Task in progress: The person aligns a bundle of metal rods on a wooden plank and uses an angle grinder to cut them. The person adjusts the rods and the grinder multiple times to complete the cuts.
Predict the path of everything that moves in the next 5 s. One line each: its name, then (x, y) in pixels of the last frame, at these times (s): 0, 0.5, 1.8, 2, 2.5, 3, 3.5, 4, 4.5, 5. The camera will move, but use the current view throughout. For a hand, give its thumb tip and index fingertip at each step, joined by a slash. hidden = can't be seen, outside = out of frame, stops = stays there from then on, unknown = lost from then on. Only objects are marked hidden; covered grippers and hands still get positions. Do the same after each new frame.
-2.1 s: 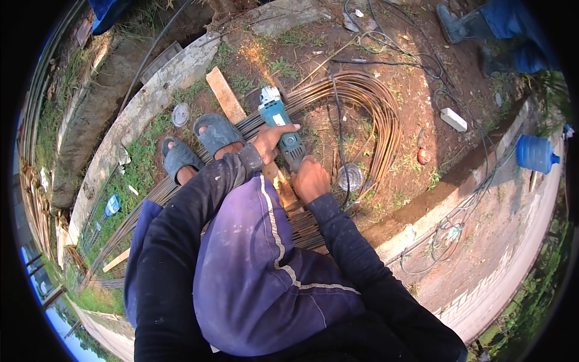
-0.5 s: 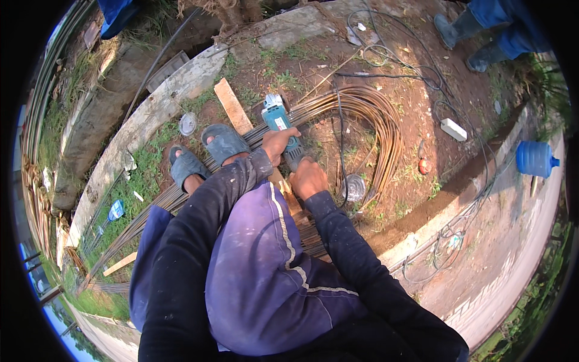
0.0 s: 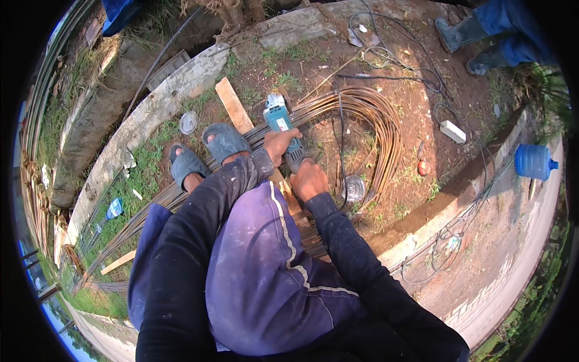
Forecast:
teal angle grinder: (283, 131) (286, 136) (287, 141) (285, 139) (286, 139) (290, 143) (288, 141) (287, 137) (284, 132) (284, 131)
left hand: (299, 134)/(294, 134) (301, 138)/(297, 141) (301, 144)/(298, 146) (300, 141)/(296, 143) (302, 142)/(298, 145) (307, 147)/(301, 151) (305, 145)/(300, 148) (303, 139)/(299, 141) (300, 134)/(296, 136) (300, 134)/(296, 136)
right hand: (295, 176)/(307, 169) (299, 182)/(309, 174) (302, 186)/(312, 179) (299, 182)/(310, 175) (300, 184)/(313, 176) (306, 188)/(316, 180) (308, 184)/(316, 177) (302, 180)/(315, 172) (299, 175)/(310, 168) (299, 175)/(310, 167)

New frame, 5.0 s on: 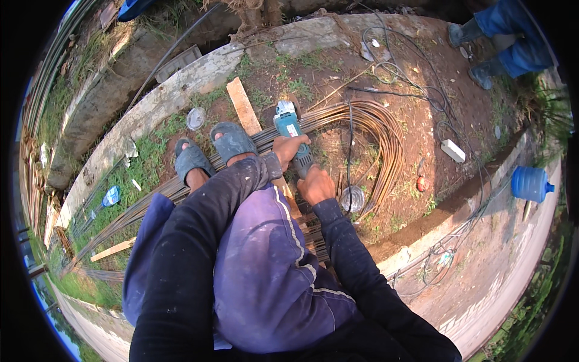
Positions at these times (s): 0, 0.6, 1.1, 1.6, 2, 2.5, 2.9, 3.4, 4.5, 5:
teal angle grinder: (291, 137) (298, 150) (302, 156) (295, 146) (296, 147) (298, 151) (296, 144) stops
left hand: (307, 140)/(302, 143) (313, 154)/(306, 158) (317, 161)/(310, 164) (311, 150)/(306, 153) (312, 151)/(306, 155) (315, 157)/(308, 160) (311, 147)/(306, 150) stops
right hand: (302, 181)/(314, 174) (309, 195)/(320, 189) (311, 202)/(323, 195) (310, 190)/(320, 184) (310, 192)/(320, 186) (310, 198)/(322, 191) (309, 189)/(319, 182) stops

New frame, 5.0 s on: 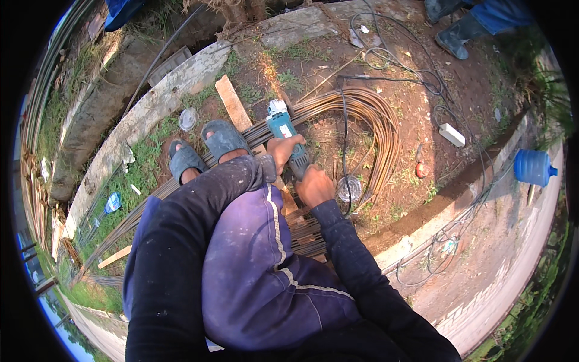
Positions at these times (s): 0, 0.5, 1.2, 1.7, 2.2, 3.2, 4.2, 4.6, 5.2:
teal angle grinder: (286, 137) (291, 149) (323, 160) (371, 156) (363, 172) (389, 189) (310, 156) (297, 166) (296, 158)
left hand: (302, 140)/(296, 142) (308, 153)/(303, 155) (341, 166)/(336, 167) (327, 137)/(316, 136) (209, 175)/(228, 146) (286, 135)/(266, 106) (291, 143)/(290, 147) (316, 172)/(312, 170) (313, 167)/(309, 166)
right hand: (302, 181)/(312, 175) (305, 195)/(318, 187) (330, 210)/(348, 200) (359, 207)/(372, 199) (372, 219)/(384, 207) (370, 236)/(376, 235) (324, 204)/(341, 192) (311, 214)/(326, 204) (308, 204)/(323, 196)

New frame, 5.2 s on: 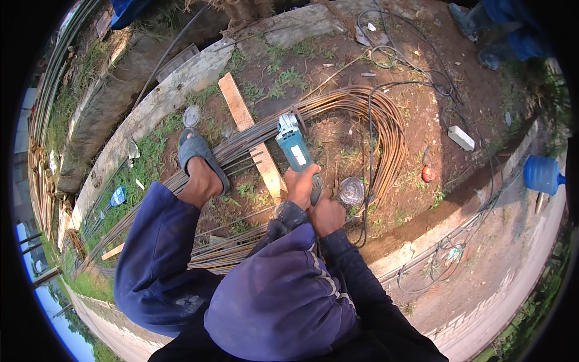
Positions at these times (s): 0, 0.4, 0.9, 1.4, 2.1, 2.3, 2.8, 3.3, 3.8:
right hand: (309, 204)/(324, 197) (307, 204)/(323, 196) (303, 202)/(321, 197) (302, 197)/(318, 192) (299, 193)/(316, 191) (300, 195)/(318, 191) (305, 201)/(322, 195) (302, 198)/(320, 195) (300, 191)/(317, 190)

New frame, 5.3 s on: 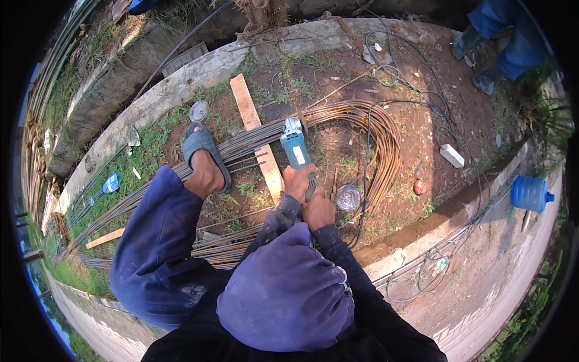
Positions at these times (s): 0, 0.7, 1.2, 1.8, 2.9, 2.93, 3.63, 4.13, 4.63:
teal angle grinder: (298, 157) (298, 158) (304, 174) (306, 172) stops
left hand: (314, 167)/(311, 168) (315, 170)/(311, 168) (319, 184)/(315, 183) (321, 180)/(317, 180) (321, 184)/(317, 183) (321, 184)/(317, 183) (320, 179)/(317, 180) stops
right hand: (301, 199)/(317, 197) (302, 201)/(321, 197) (307, 219)/(325, 213) (314, 214)/(325, 212) stops

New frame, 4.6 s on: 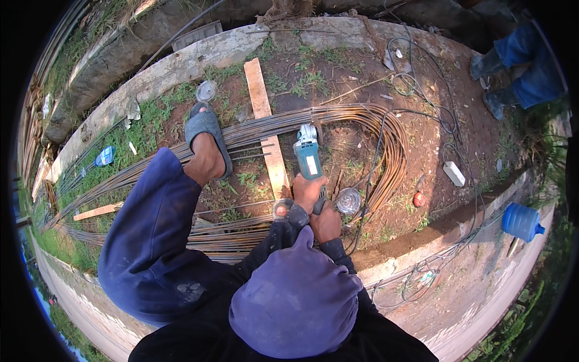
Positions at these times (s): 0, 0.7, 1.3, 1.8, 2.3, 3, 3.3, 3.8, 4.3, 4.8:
right hand: (313, 210)/(323, 209) (314, 210)/(323, 209) (311, 208)/(323, 209) (314, 208)/(323, 207) (311, 203)/(322, 203) stops

